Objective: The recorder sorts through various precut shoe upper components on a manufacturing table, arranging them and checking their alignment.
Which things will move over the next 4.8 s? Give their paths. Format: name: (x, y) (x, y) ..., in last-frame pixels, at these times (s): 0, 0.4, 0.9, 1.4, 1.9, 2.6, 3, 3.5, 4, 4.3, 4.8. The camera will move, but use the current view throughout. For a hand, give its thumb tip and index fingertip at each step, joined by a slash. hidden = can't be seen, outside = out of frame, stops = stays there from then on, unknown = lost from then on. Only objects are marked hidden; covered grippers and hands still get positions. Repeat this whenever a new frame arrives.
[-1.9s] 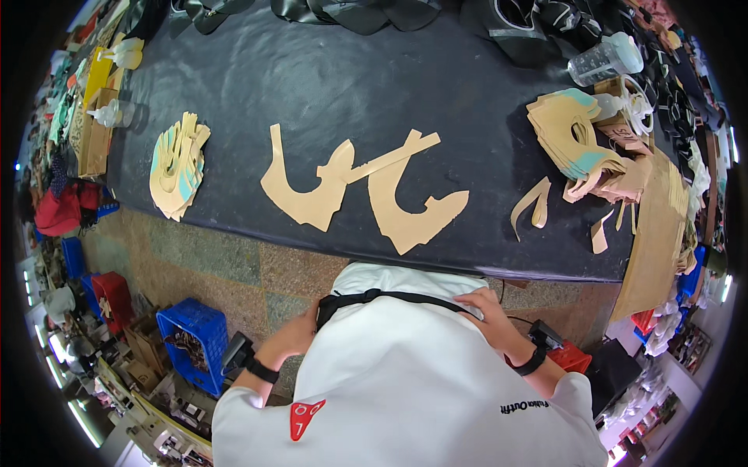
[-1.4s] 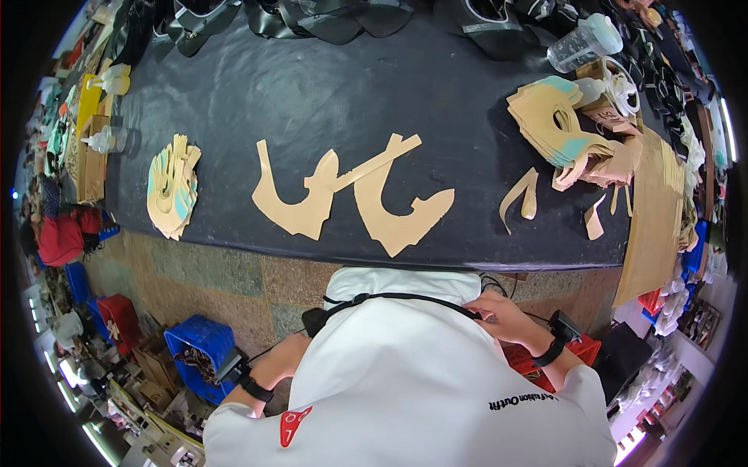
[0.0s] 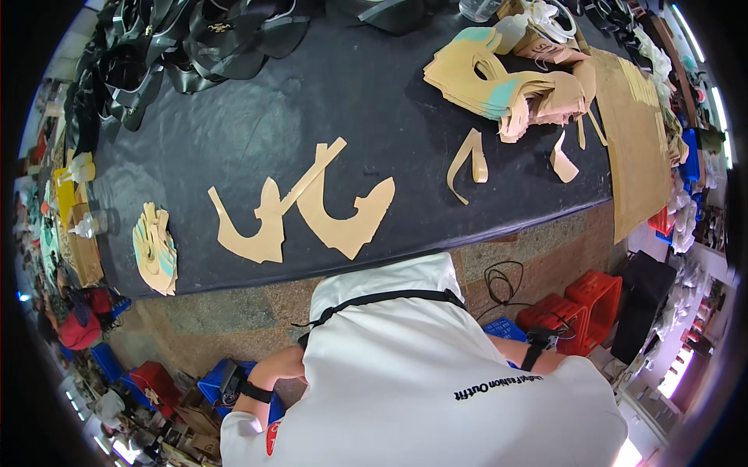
left hand: (317, 370)/(320, 361) (320, 389)/(319, 380) (427, 303)/(429, 292) (445, 306)/(440, 292) (426, 304)/(426, 290) (441, 304)/(434, 292) (433, 300)/(426, 285) (415, 299)/(410, 288) (417, 285)/(402, 291) (414, 279)/(406, 290) (395, 279)/(392, 285)
right hand: (458, 339)/(454, 328) (463, 313)/(455, 299) (461, 319)/(451, 301) (462, 319)/(459, 314) (456, 310)/(455, 305) (452, 293)/(451, 287) (448, 304)/(439, 289) stops

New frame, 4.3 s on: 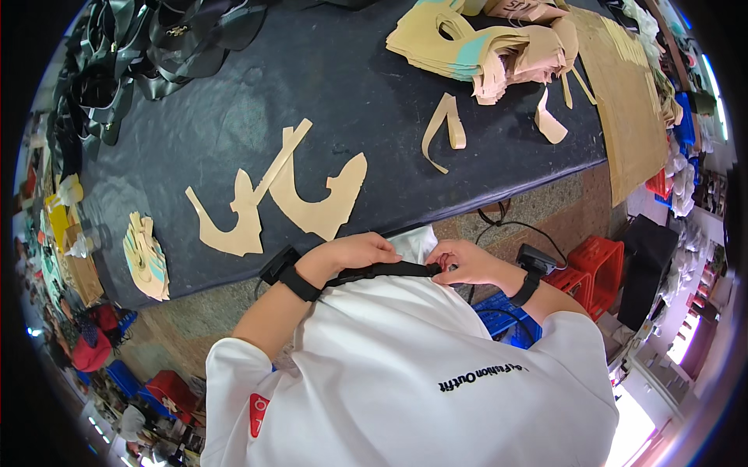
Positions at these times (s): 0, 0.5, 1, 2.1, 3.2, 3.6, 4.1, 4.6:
left hand: (400, 257)/(392, 270) (378, 259)/(377, 266) (394, 254)/(392, 261) (419, 274)/(421, 258) (415, 281)/(408, 265) (403, 278)/(402, 259) (387, 271)/(386, 257) (385, 266)/(384, 254)
right hand: (434, 281)/(429, 268) (436, 281)/(431, 267) (438, 284)/(431, 267) (445, 281)/(438, 272) (446, 278)/(450, 277) (443, 270)/(436, 250) (445, 270)/(447, 266) (440, 273)/(437, 265)

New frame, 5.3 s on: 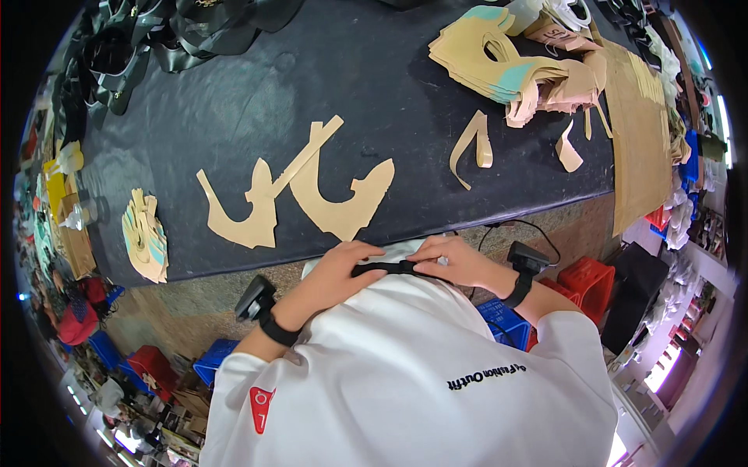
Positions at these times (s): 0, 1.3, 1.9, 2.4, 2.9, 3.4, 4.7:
left hand: (378, 272)/(381, 254) (408, 268)/(404, 257) (398, 272)/(395, 261) (393, 264)/(386, 261) (388, 262)/(383, 263) (386, 262)/(379, 263) (324, 339)/(317, 332)
right hand: (418, 270)/(411, 259) (419, 267)/(415, 255) (414, 269)/(413, 259) (411, 279)/(403, 259) (449, 285)/(442, 267) (460, 307)/(454, 288) (469, 299)/(470, 292)

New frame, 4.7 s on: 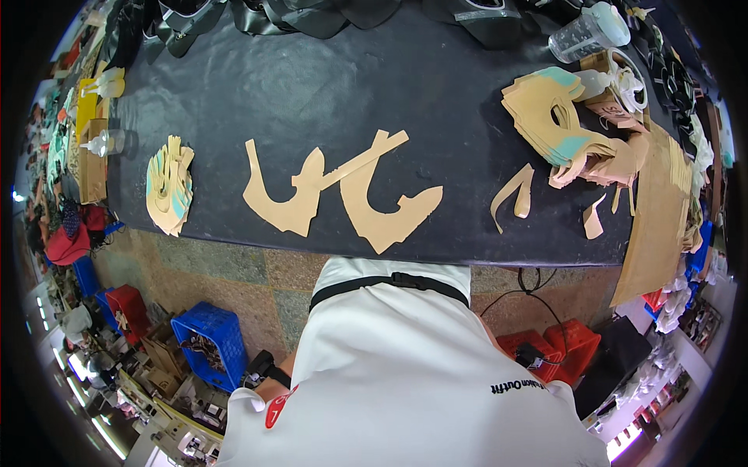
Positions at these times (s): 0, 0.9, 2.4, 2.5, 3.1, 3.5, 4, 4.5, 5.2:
left hand: (322, 335)/(316, 327) (301, 324)/(296, 325) (307, 301)/(311, 291) (301, 323)/(305, 314) (314, 337)/(315, 328) (321, 314)/(324, 299) (332, 307)/(335, 290) (342, 282)/(342, 289) (325, 284)/(325, 289)
right hand: (469, 332)/(471, 325) (462, 346)/(463, 340) (457, 346)/(451, 335) (460, 344)/(453, 334) (473, 336)/(465, 331) (482, 345)/(475, 343) (366, 286)/(360, 275) (358, 295)/(357, 283) (362, 293)/(358, 280)

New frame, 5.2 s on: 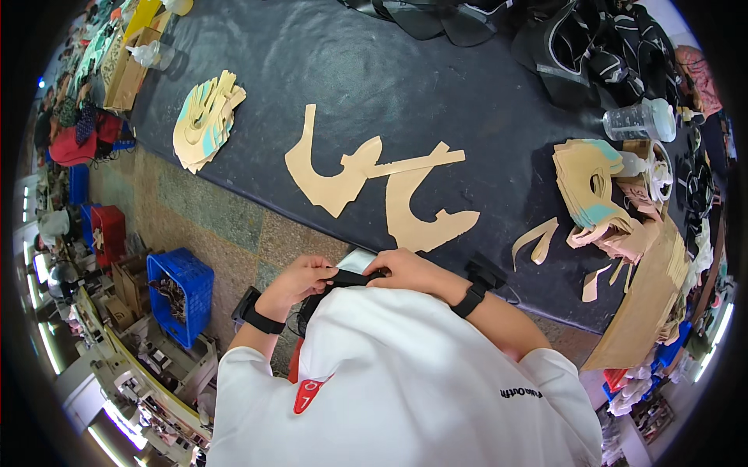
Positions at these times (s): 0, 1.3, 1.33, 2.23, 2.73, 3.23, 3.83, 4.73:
straight tan strip: (416, 163) (416, 163) (416, 163) (416, 163) (416, 163) (416, 163) (416, 163) (444, 216)
left hand: (335, 268)/(333, 273) (297, 316)/(288, 314) (301, 315)/(292, 312) (356, 263)/(349, 280) (320, 298)/(317, 289) (298, 325)/(284, 325) (347, 235)/(352, 228) (449, 241)/(452, 215)
right hand: (372, 287)/(370, 274) (460, 313)/(456, 303) (452, 306)/(449, 295) (398, 291)/(403, 287) (452, 293)/(448, 287) (459, 341)/(463, 326) (452, 265)/(450, 256) (444, 198)/(451, 202)

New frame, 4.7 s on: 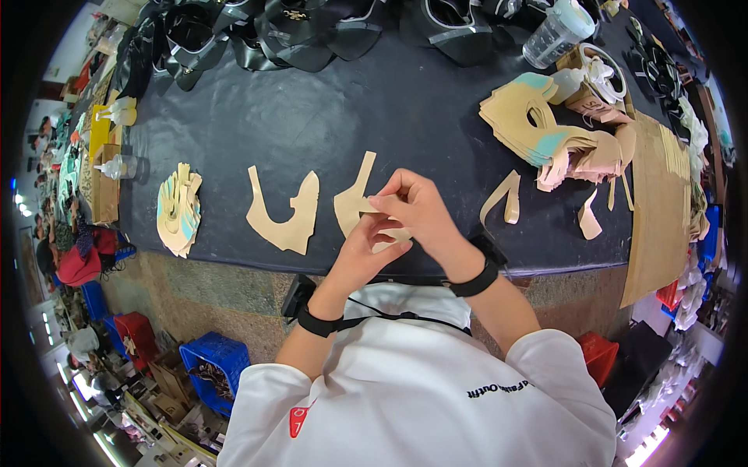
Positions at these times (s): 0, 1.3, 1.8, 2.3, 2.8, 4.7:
straight tan strip: (383, 217) (371, 201) (372, 205) (369, 205) (362, 191) (362, 191)
curved tan strip: (491, 200) (491, 200) (491, 200) (491, 200) (491, 200) (312, 205)
left hand: (402, 239)/(399, 213) (382, 206)/(378, 205) (380, 211)/(380, 208) (380, 210)/(380, 208) (283, 167)/(285, 167) (291, 204)/(295, 204)
right hand: (372, 202)/(381, 202) (412, 240)/(409, 231) (412, 242)/(408, 233) (390, 245)/(392, 225) (411, 233)/(405, 220) (280, 251)/(273, 243)

